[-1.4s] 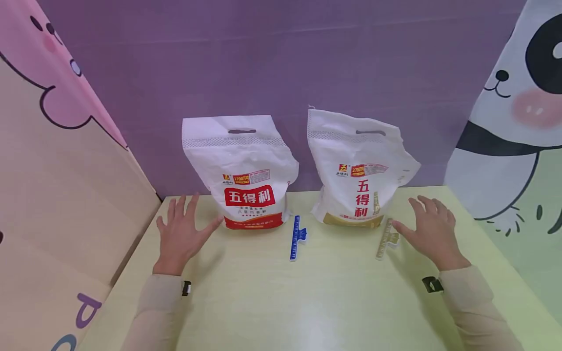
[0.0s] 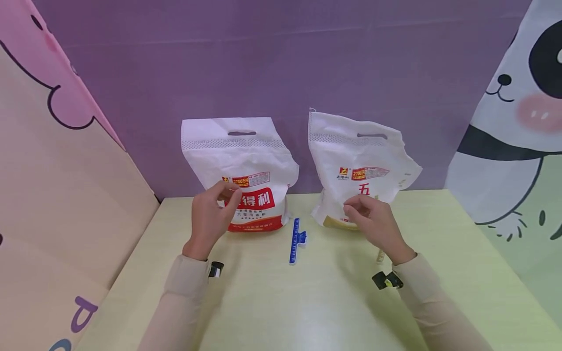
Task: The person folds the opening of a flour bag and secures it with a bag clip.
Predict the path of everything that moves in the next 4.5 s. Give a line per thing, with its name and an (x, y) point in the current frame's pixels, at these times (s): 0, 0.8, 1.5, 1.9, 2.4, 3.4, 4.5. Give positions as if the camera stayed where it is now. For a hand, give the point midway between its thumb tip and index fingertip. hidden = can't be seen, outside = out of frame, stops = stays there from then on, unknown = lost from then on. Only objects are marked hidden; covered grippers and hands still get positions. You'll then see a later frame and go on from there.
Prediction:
left hand: (235, 190) (243, 168) (258, 158) (256, 143) (255, 126) (256, 122) (257, 128)
right hand: (335, 207) (309, 191) (297, 179) (291, 172) (289, 168) (282, 172) (282, 170)

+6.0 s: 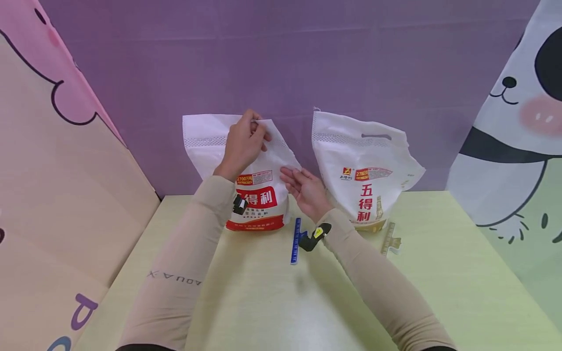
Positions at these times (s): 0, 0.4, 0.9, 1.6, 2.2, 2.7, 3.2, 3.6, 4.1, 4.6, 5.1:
left hand: (258, 126) (257, 127) (256, 127) (261, 128) (262, 131) (257, 134) (253, 135) (251, 134) (253, 136) (253, 138) (253, 141)

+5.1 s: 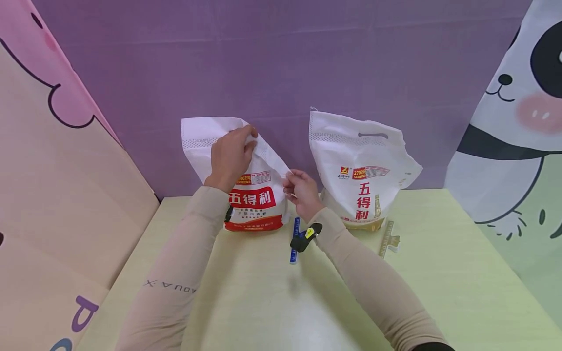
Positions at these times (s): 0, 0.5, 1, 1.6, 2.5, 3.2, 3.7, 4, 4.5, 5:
left hand: (251, 141) (253, 142) (262, 145) (262, 149) (261, 152) (260, 152) (258, 150) (256, 148) (254, 148) (249, 145)
right hand: (280, 172) (280, 173) (280, 173) (276, 165) (267, 156) (268, 159) (269, 161) (272, 164) (277, 169) (281, 173)

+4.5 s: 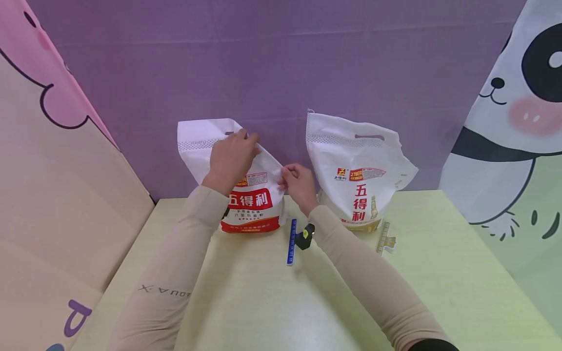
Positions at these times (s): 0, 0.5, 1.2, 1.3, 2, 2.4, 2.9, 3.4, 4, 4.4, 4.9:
left hand: (250, 150) (246, 147) (245, 145) stops
right hand: (273, 170) (278, 174) (281, 178) (281, 178) (283, 181) (283, 181) (284, 186) (285, 208) (290, 230) (295, 236) (293, 239)

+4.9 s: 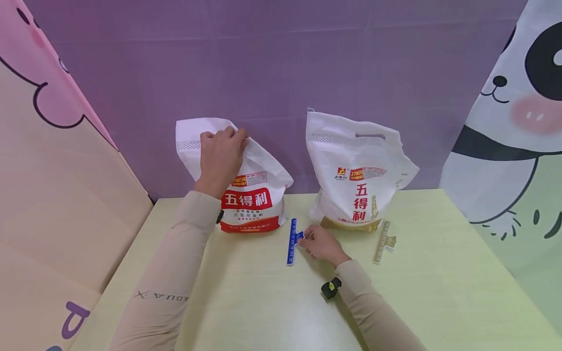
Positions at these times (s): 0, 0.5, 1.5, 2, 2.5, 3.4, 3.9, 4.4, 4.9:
blue bag clip: (293, 241) (294, 244) (296, 248) (293, 243) (292, 239) (290, 230) (292, 225) (294, 213) (295, 200)
right hand: (293, 239) (293, 241) (293, 238) (291, 234) (289, 234) (288, 226) (291, 220) (294, 209) (297, 196)

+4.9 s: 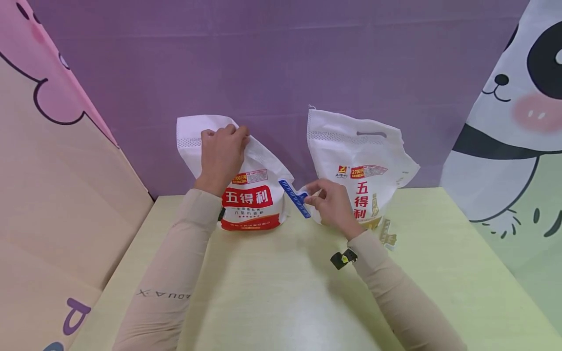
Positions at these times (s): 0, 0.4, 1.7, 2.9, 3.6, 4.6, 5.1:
blue bag clip: (296, 198) (294, 190) (284, 162) (279, 155) (279, 155) (274, 157) (274, 158)
right hand: (297, 194) (295, 187) (286, 157) (283, 150) (281, 149) (276, 151) (275, 152)

